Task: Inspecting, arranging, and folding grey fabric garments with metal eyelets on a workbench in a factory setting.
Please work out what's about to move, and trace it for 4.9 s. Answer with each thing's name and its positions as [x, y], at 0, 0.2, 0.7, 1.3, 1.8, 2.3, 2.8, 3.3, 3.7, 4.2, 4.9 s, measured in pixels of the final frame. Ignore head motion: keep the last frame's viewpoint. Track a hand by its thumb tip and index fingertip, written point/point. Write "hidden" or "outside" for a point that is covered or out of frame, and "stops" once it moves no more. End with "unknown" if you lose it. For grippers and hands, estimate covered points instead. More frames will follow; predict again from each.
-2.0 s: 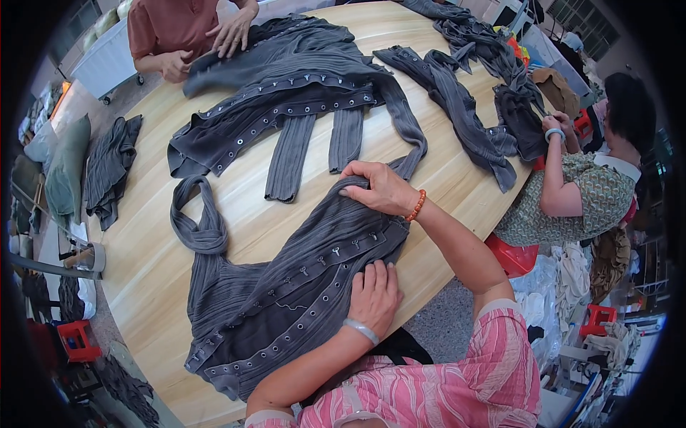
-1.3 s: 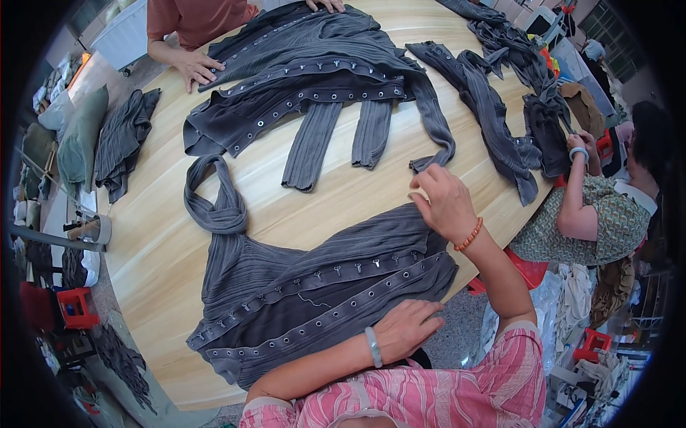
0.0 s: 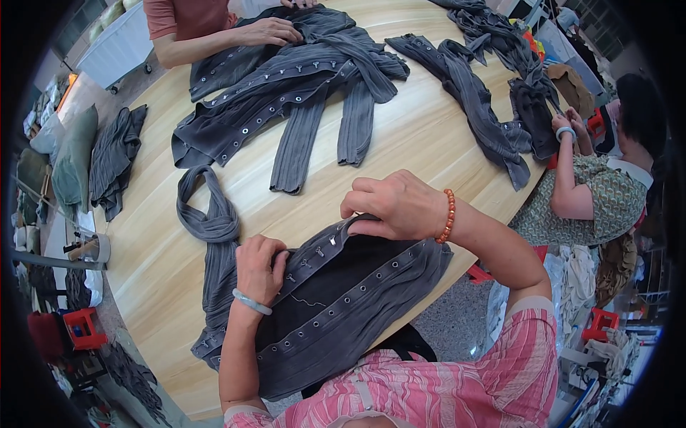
grey ribbed top with metal hooks and eyelets: [316, 294] [331, 269] [305, 291] [301, 299] [315, 291] [307, 295] [307, 280] [308, 260] [301, 269] [304, 270] [304, 288]
left hand: [286, 255]/[282, 249] [332, 297]/[328, 286] [367, 274]/[359, 236] [379, 319]/[377, 285] [282, 263]/[283, 252] [284, 269]/[281, 257] [243, 256]/[241, 244] [347, 308]/[344, 275] [361, 245]/[361, 237] [366, 242]/[365, 231] [356, 337]/[350, 326]
right hand: [354, 226]/[355, 212] [344, 208]/[350, 192] [361, 235]/[370, 221] [396, 268]/[404, 251] [394, 219]/[395, 212] [400, 193]/[398, 189] [369, 161]/[368, 155] [422, 229]/[415, 217] [408, 232]/[410, 218] [427, 260]/[435, 257] [419, 226]/[415, 219]

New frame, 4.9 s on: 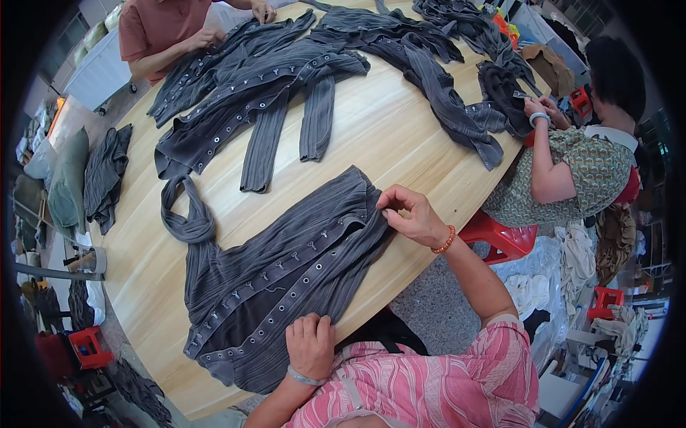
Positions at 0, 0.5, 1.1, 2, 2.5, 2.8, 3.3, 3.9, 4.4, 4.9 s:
grey ribbed top with metal hooks and eyelets: [277, 280] [285, 291] [286, 288] [280, 291] [287, 300] [279, 303] [285, 295] [285, 294] [290, 291] [293, 293]
left hand: [333, 328]/[326, 317] [341, 352]/[344, 345] [264, 343]/[253, 328] [195, 339]/[189, 324] [208, 351]/[202, 340] [208, 353]/[193, 340] [206, 349]/[201, 346] [208, 351]/[195, 339] [206, 352]/[190, 337] [199, 358]/[183, 340]
right hand: [384, 213]/[379, 206] [403, 226]/[393, 215] [376, 229]/[389, 222] [372, 192]/[367, 175] [404, 206]/[406, 201] [409, 208]/[411, 206] [422, 175]/[424, 173] [404, 198]/[410, 199] [409, 206]/[409, 196] [438, 187]/[439, 172]

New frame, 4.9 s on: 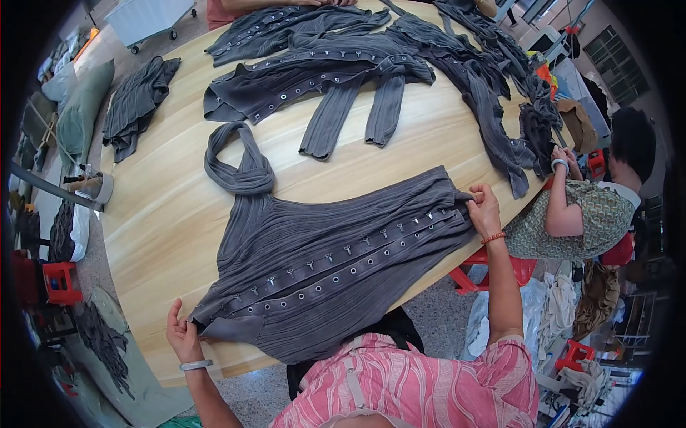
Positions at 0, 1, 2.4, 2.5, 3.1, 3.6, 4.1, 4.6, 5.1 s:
grey ribbed top with metal hooks and eyelets: [319, 270] [317, 271] [332, 260] [332, 260] [338, 257] [319, 273] [321, 271] [314, 279] [307, 273]
left hand: [192, 321]/[178, 299] [263, 341]/[231, 313] [224, 327]/[210, 312] [226, 327]/[211, 311] [233, 331]/[217, 311] [247, 335]/[228, 323] [223, 325]/[208, 312] [234, 331]/[217, 321] [249, 348]/[243, 342]
right hand: [467, 201]/[471, 189] [412, 214]/[413, 185] [440, 213]/[448, 212] [435, 215]/[445, 214] [454, 200]/[458, 204] [465, 191]/[468, 196] [462, 185]/[465, 188] [337, 273]/[335, 269] [250, 317]/[241, 310]

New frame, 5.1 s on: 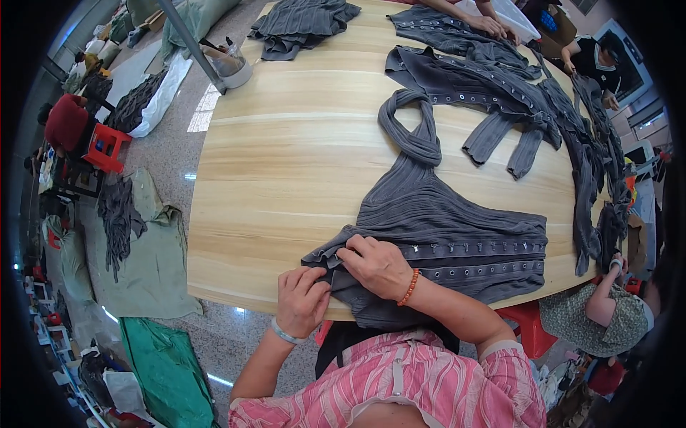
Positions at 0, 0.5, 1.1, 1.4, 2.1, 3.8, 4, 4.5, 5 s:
grey ribbed top with metal hooks and eyelets: [429, 248] [432, 246] [440, 245] [422, 245] [455, 240] [483, 249] [464, 247] [453, 246] [437, 251]
left hand: [326, 293]/[327, 286] [343, 297]/[336, 280] [310, 267]/[312, 242] [298, 263]/[306, 247] [499, 271]/[509, 260] [469, 276]/[485, 240] [454, 317]/[475, 294] [441, 323]/[462, 294] [367, 298]/[365, 280]
right hand: [348, 264]/[344, 254] [350, 248]/[350, 240] [350, 268]/[351, 259] [491, 231]/[496, 228] [525, 219]/[526, 218] [541, 254]/[543, 256] [525, 265]/[528, 266] [533, 253]/[535, 254] [532, 252]/[534, 250]

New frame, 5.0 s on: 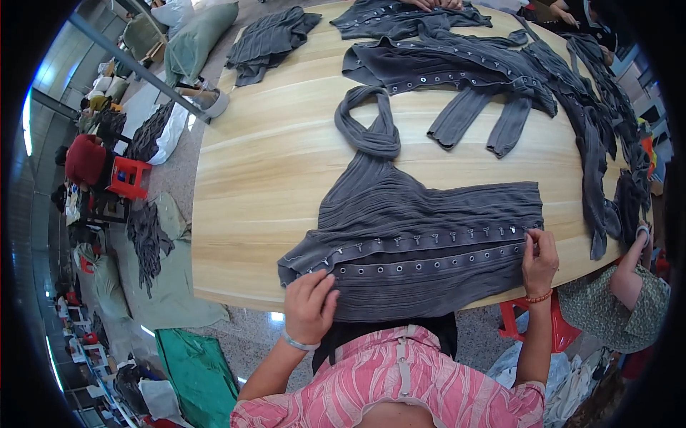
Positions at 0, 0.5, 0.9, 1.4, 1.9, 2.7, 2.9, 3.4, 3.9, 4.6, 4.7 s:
left hand: [338, 296]/[332, 278] [309, 269]/[304, 264] [302, 258]/[301, 251] [308, 254]/[307, 247] [307, 261]/[305, 246] [306, 267]/[304, 257] [304, 265]/[300, 253] [321, 265]/[321, 256] [319, 267]/[321, 264] [337, 261]/[338, 255] [336, 262]/[337, 257]
right hand: [528, 238]/[530, 235] [333, 278]/[333, 272] [322, 274]/[317, 258] [323, 280]/[325, 267] [319, 277]/[320, 271] [317, 273]/[325, 269] [321, 279]/[327, 272] [332, 275]/[335, 270] [329, 270]/[337, 266] [347, 273]/[350, 267] [345, 271]/[350, 264]

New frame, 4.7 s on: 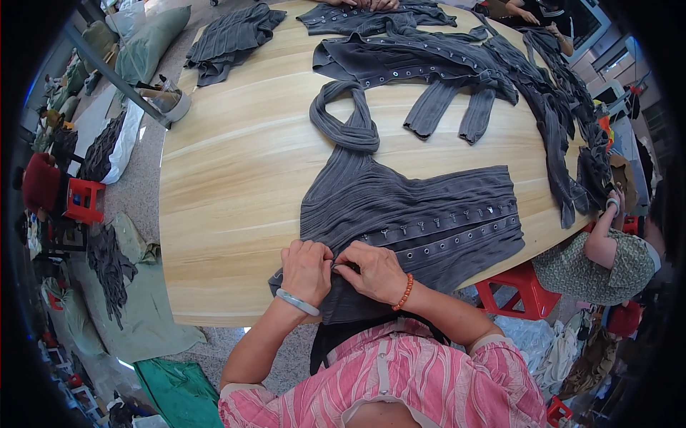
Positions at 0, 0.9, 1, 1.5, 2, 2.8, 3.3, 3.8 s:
grey ribbed top with metal hooks and eyelets: [388, 231] [384, 233] [385, 232] [385, 228] [382, 227] [383, 227] [395, 219] [391, 220]
left hand: [327, 261]/[328, 257] [338, 258]/[337, 248] [341, 257]/[344, 248] [337, 261]/[339, 257] [353, 251]/[354, 241] [349, 255]/[348, 250] [370, 245]/[372, 240] [358, 250]/[358, 247]
right hand: [340, 270]/[342, 262] [357, 273]/[358, 266] [356, 270]/[357, 263] [353, 262]/[358, 257] [370, 269]/[373, 263] [376, 264]/[379, 259] [385, 256]/[386, 250] [374, 256]/[379, 251]

